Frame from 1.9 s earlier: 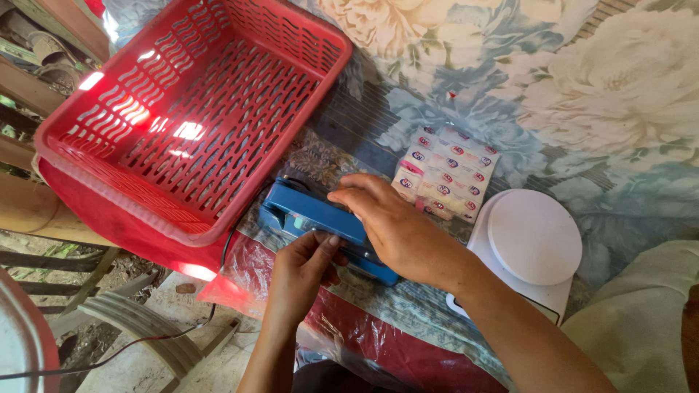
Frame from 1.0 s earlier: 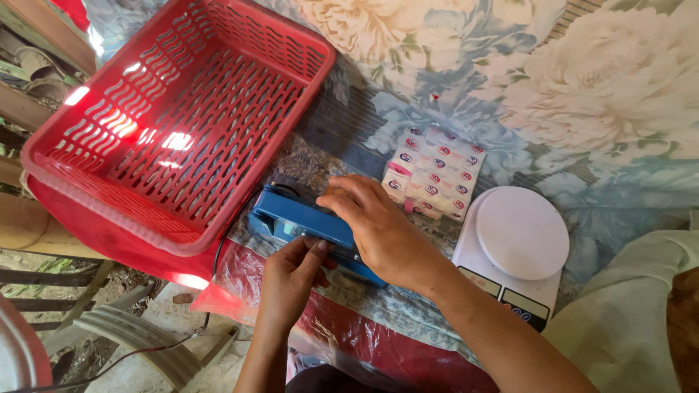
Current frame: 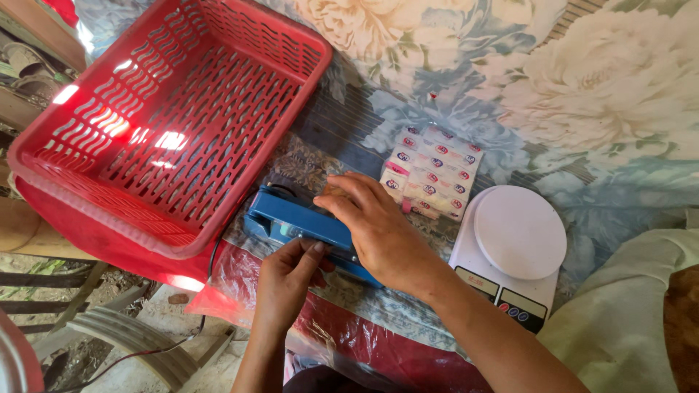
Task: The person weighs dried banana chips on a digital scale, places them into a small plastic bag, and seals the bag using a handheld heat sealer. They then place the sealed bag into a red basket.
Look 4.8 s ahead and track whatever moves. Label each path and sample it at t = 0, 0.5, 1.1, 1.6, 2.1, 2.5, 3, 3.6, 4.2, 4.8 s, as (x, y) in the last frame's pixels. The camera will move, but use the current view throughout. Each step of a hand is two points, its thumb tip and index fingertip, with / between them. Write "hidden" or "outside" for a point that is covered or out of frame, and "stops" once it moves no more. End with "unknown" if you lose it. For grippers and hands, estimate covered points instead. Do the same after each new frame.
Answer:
clear packet of banana chips: (331, 193) (332, 193) (335, 194) (341, 195) (348, 197) (444, 206) (488, 274) (478, 268) (496, 280) (263, 58)
left hand: (318, 245)/(328, 253) (318, 246)/(328, 254) (318, 246)/(328, 252) (316, 243)/(328, 249) (322, 240)/(338, 245) (398, 287)/(400, 277) (482, 279)/(481, 252) (479, 271)/(480, 248) (480, 301)/(477, 271) (234, 44)/(244, 42)
right hand: (358, 229)/(322, 199) (356, 229)/(322, 199) (364, 196)/(344, 175) (362, 285)/(376, 226) (364, 248)/(365, 230) (481, 199)/(473, 198) (560, 238)/(538, 234) (498, 272)/(491, 254) (558, 263)/(527, 253) (531, 219)/(509, 208)

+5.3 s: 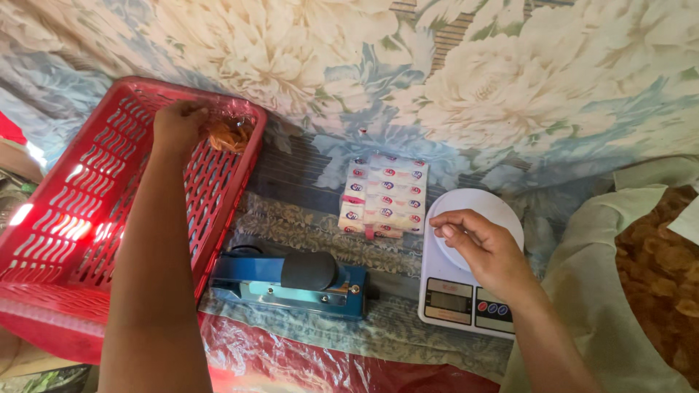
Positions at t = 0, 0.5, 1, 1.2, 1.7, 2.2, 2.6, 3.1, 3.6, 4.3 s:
small clear plastic bag: hidden hidden hidden hidden hidden (378, 216) (382, 220) (393, 223) (436, 242) (485, 265)
left hand: (206, 113)/(208, 109) (207, 125)/(185, 112) (132, 186)/(116, 157) (252, 354)/(273, 322) (432, 328)/(439, 316) (418, 290)/(404, 258) (421, 287)/(403, 255) (400, 269)/(406, 249) (443, 247)/(453, 242) (485, 246)/(487, 244)
right hand: (447, 231)/(436, 225) (394, 218)/(389, 210) (410, 206)/(407, 201) (388, 242)/(393, 236) (399, 231)/(397, 221) (398, 231)/(392, 211) (398, 231)/(395, 224) (411, 238)/(407, 225) (482, 301)/(487, 270) (501, 260)/(501, 252)

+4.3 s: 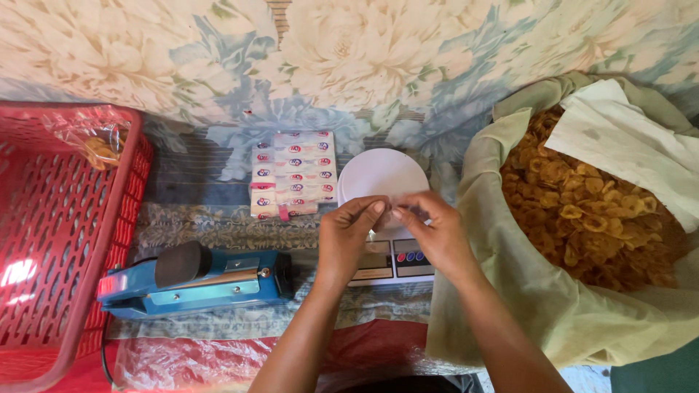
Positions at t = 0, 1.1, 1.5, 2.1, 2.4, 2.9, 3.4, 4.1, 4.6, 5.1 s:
small clear plastic bag: (387, 222) (409, 239) (412, 246) (395, 246) (393, 238) (407, 226) (411, 211) (405, 199) (412, 192) (419, 199)
left hand: (381, 203)/(387, 200) (397, 214)/(402, 209) (395, 210)/(393, 223) (399, 211)/(406, 222) (392, 219)/(390, 207) (392, 209)/(391, 213) (404, 205)/(395, 192) (388, 182)/(377, 182) (398, 204)/(409, 183) (414, 182)/(403, 188)
right hand: (400, 213)/(401, 205) (412, 203)/(420, 176) (410, 211)/(411, 210) (411, 212)/(406, 210) (406, 222)/(402, 196) (401, 228)/(405, 206) (420, 209)/(422, 199) (425, 225)/(424, 197) (427, 202)/(430, 168) (533, 140)/(534, 136)

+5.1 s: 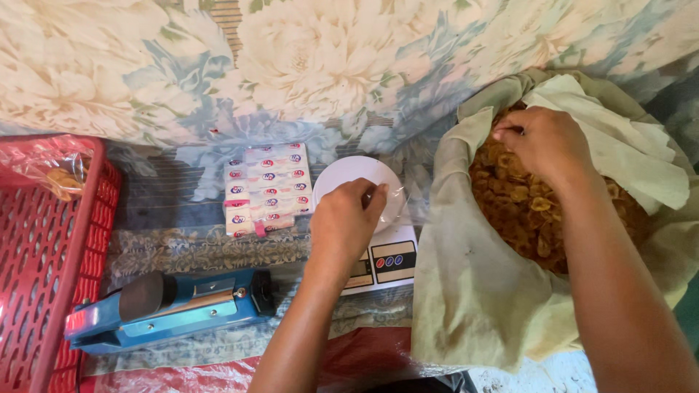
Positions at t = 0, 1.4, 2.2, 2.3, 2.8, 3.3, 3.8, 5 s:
small clear plastic bag: (391, 204) (401, 203) (411, 200) (412, 200) (408, 200) (403, 201) (412, 197) (409, 200)
banana chip: (498, 135) (401, 214) hidden hidden hidden hidden hidden hidden
banana chip: hidden hidden hidden hidden (481, 135) (402, 206) (412, 205) hidden
left hand: (384, 187)/(375, 194) (398, 185)/(393, 184) (404, 181)/(395, 182) (405, 181)/(396, 180) (400, 181)/(390, 185) (396, 179)/(388, 183) (400, 188)/(395, 190) (401, 186)/(395, 185)
right hand: (498, 138)/(499, 134) (434, 229)/(415, 202) (517, 152)/(511, 129) (518, 153)/(511, 128) (496, 135)/(495, 130) (416, 206)/(426, 200) (456, 163)/(445, 153) (511, 153)/(513, 136)

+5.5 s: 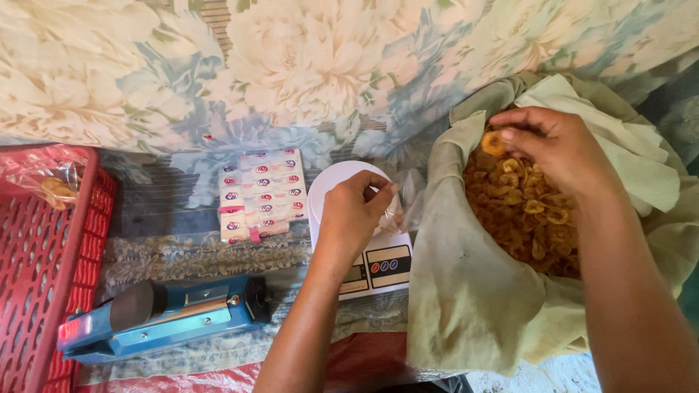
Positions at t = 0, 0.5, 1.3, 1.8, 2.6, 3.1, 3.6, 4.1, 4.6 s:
banana chip: (494, 143) (399, 199) hidden hidden hidden hidden hidden hidden hidden
banana chip: hidden hidden hidden hidden hidden hidden (504, 167) (504, 158) (388, 189)
right hand: (501, 135)/(494, 123) (410, 196)/(400, 191) (428, 183)/(407, 166) (515, 179)/(502, 172) (410, 195)/(413, 182) (420, 195)/(409, 177) (507, 178)/(507, 158) (510, 158)/(505, 148) (401, 191)/(398, 176)

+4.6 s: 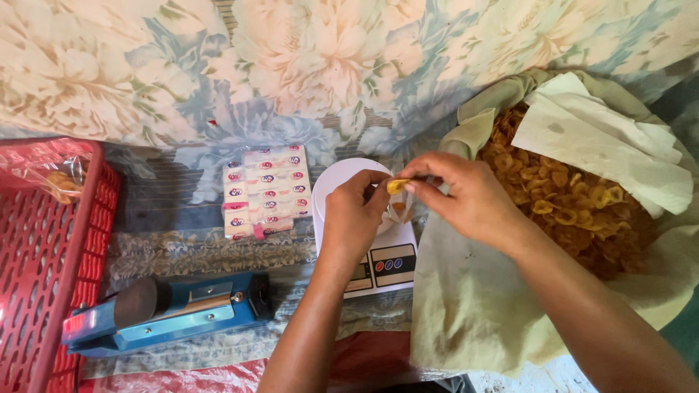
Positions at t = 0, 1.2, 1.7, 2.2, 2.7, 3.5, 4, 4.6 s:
small clear plastic bag: (399, 206) (390, 205) (390, 200) (380, 196) (384, 193) (386, 191) (389, 200) (382, 197)
left hand: (387, 185)/(389, 180) (376, 183)/(380, 179) (374, 180)/(376, 182) (360, 174)/(363, 177) (360, 178)/(358, 175) (374, 177)/(373, 171) (374, 182)/(371, 178) (366, 178)/(367, 178)
right hand: (409, 187)/(406, 173) (400, 188)/(400, 175) (410, 196)/(411, 180) (411, 192)/(407, 164) (397, 187)/(395, 175) (507, 171)/(519, 162) (507, 144)/(510, 140) (405, 179)/(403, 165)

